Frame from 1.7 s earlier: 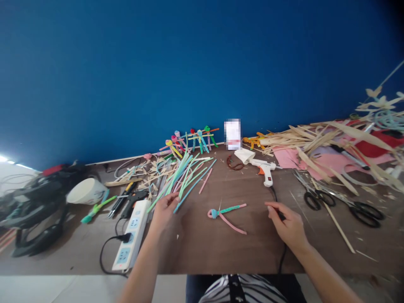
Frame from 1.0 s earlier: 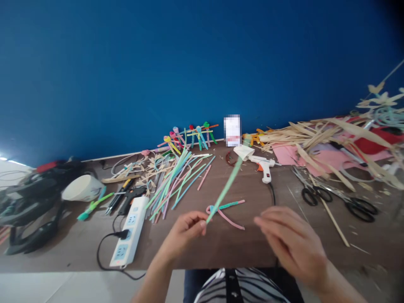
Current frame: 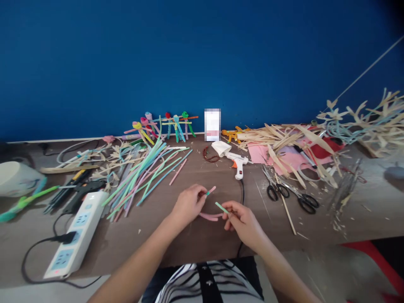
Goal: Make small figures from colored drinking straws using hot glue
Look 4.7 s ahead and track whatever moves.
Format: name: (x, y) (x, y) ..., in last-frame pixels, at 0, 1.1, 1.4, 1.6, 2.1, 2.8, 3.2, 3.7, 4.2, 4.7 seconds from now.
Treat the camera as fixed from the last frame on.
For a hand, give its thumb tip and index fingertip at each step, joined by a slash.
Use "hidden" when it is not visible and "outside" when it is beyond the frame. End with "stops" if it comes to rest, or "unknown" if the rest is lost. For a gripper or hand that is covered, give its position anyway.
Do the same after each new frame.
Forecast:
pink and teal straw figure: (205, 206) (198, 218) (197, 218) (197, 218) (196, 219) (195, 227) (195, 230) (194, 230) (199, 227) (185, 220)
light green straw: (229, 214) (216, 206) (215, 206) (216, 208) (231, 227) (215, 213) (215, 214) (231, 248) (234, 252) (215, 239)
left hand: (205, 196)/(207, 196) (208, 202)/(211, 198) (207, 202)/(210, 199) (208, 203)/(210, 200) (206, 204)/(210, 200) (207, 208)/(208, 206) (206, 210)/(208, 207) (205, 209)/(207, 208) (203, 206)/(208, 203) (199, 201)/(198, 201)
right hand: (227, 214)/(220, 208) (215, 201)/(213, 202) (215, 203)/(212, 204) (215, 203)/(212, 204) (214, 205)/(212, 205) (210, 209)/(208, 209) (210, 209)/(207, 211) (208, 209)/(206, 213) (209, 212)/(204, 210) (242, 168)/(244, 171)

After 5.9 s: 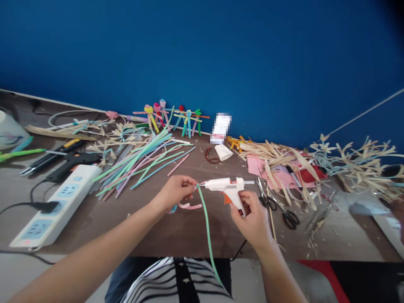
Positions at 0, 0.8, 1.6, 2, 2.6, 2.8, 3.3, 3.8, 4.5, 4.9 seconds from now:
light green straw: (209, 236) (213, 233) (213, 234) (214, 238) (214, 238) (213, 239) (208, 241) (207, 237) (205, 238) (203, 157)
white hot glue gun: (229, 189) (231, 189) (241, 168) stops
left hand: (197, 188)/(197, 187) (198, 190)/(198, 188) (199, 189)/(196, 188) (202, 192)/(202, 191) (203, 193)/(203, 194) (204, 194)/(203, 197) (203, 195)/(201, 198) (202, 190)/(198, 192) (194, 190)/(196, 193) (192, 187)/(194, 191)
right hand: (233, 204)/(237, 197) (236, 206)/(240, 197) (238, 169)/(241, 169) (210, 191)/(207, 189) (209, 192)/(206, 192) (209, 193)/(206, 192) (209, 194)/(206, 195) (213, 193)/(202, 187) (201, 194)/(201, 190) (198, 182)/(203, 189)

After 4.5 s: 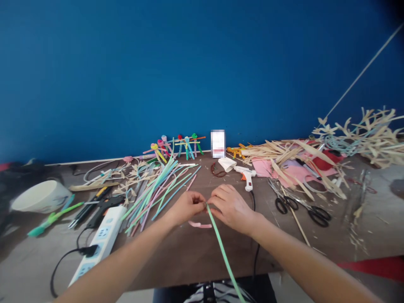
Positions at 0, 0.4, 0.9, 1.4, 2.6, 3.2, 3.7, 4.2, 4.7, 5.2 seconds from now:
pink and teal straw figure: (193, 222) (195, 221) (196, 218) (195, 211) (200, 214) stops
light green straw: (223, 252) (205, 174) (206, 183) (204, 192) (211, 194) (210, 199) (212, 196) (213, 194) (218, 195) (213, 196)
left hand: (204, 206)/(207, 209) (202, 204)/(205, 208) (200, 208)/(204, 205) (202, 190)/(203, 191) (214, 191)/(211, 194) (212, 192)/(212, 193) (207, 195)/(210, 196) (209, 198)/(211, 200) (205, 198)/(209, 199) (207, 196)/(211, 196)
right hand: (210, 209)/(211, 206) (206, 199)/(212, 204) (202, 197)/(212, 202) (206, 188)/(205, 188) (214, 194)/(211, 196) (215, 194)/(212, 193) (217, 196)/(214, 195) (213, 194)/(214, 199) (216, 196)/(215, 196) (216, 200)/(217, 205)

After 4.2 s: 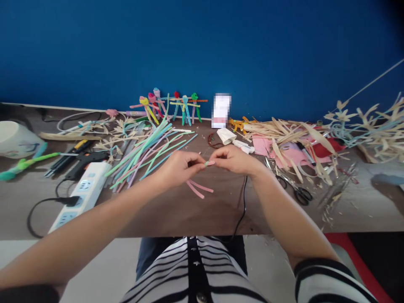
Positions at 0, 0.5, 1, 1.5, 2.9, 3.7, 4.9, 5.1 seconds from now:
pink and teal straw figure: (191, 182) (192, 184) (190, 182) (193, 185) (188, 185) (190, 185) (187, 191) (187, 188)
right hand: (209, 163)/(210, 168) (213, 165)/(210, 166) (211, 170)/(211, 175) (214, 162)/(214, 168) (212, 171)/(213, 176) (212, 172)/(213, 178) (217, 166)/(216, 172) (213, 167)/(214, 177)

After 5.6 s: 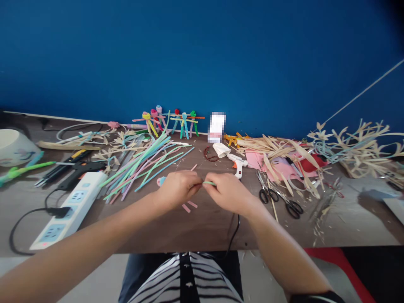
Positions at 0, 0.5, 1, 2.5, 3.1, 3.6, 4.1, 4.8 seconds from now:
pink and teal straw figure: (185, 200) (184, 197) (183, 202) (185, 198) (158, 194) (134, 201) (162, 213) (189, 201)
light green straw: (210, 183) (203, 180) (207, 184) (203, 178) (190, 183) (161, 173) (185, 188) (207, 188)
left hand: (199, 183)/(201, 188) (202, 180)/(203, 182) (204, 187)/(204, 190) (203, 180)/(198, 182) (170, 173)/(163, 172) (136, 178)/(131, 177) (178, 203)/(180, 193) (201, 181)/(200, 186)
right hand: (207, 184)/(208, 188) (205, 186)/(204, 192) (206, 178)/(207, 182) (204, 183)/(202, 187) (196, 254)/(195, 218) (183, 259)/(184, 218) (209, 211)/(205, 211) (209, 192)/(204, 190)

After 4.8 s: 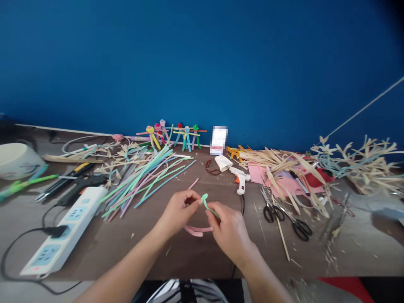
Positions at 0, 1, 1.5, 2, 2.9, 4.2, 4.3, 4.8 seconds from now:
pink and teal straw figure: (189, 223) (188, 226) (188, 228) (187, 229) (185, 228) (190, 223) (190, 224) (187, 231)
left hand: (203, 200)/(202, 206) (199, 206)/(202, 210) (198, 211)/(199, 216) (203, 208)/(204, 210) (203, 210)/(198, 213) (197, 207)/(201, 210) (197, 207)/(199, 210) (202, 213)/(204, 216)
right hand: (211, 213)/(206, 210) (206, 211)/(204, 216) (210, 211)/(209, 212) (207, 208)/(207, 215) (208, 213)/(204, 216) (204, 216)/(204, 222) (204, 219)/(203, 222) (208, 205)/(208, 211)

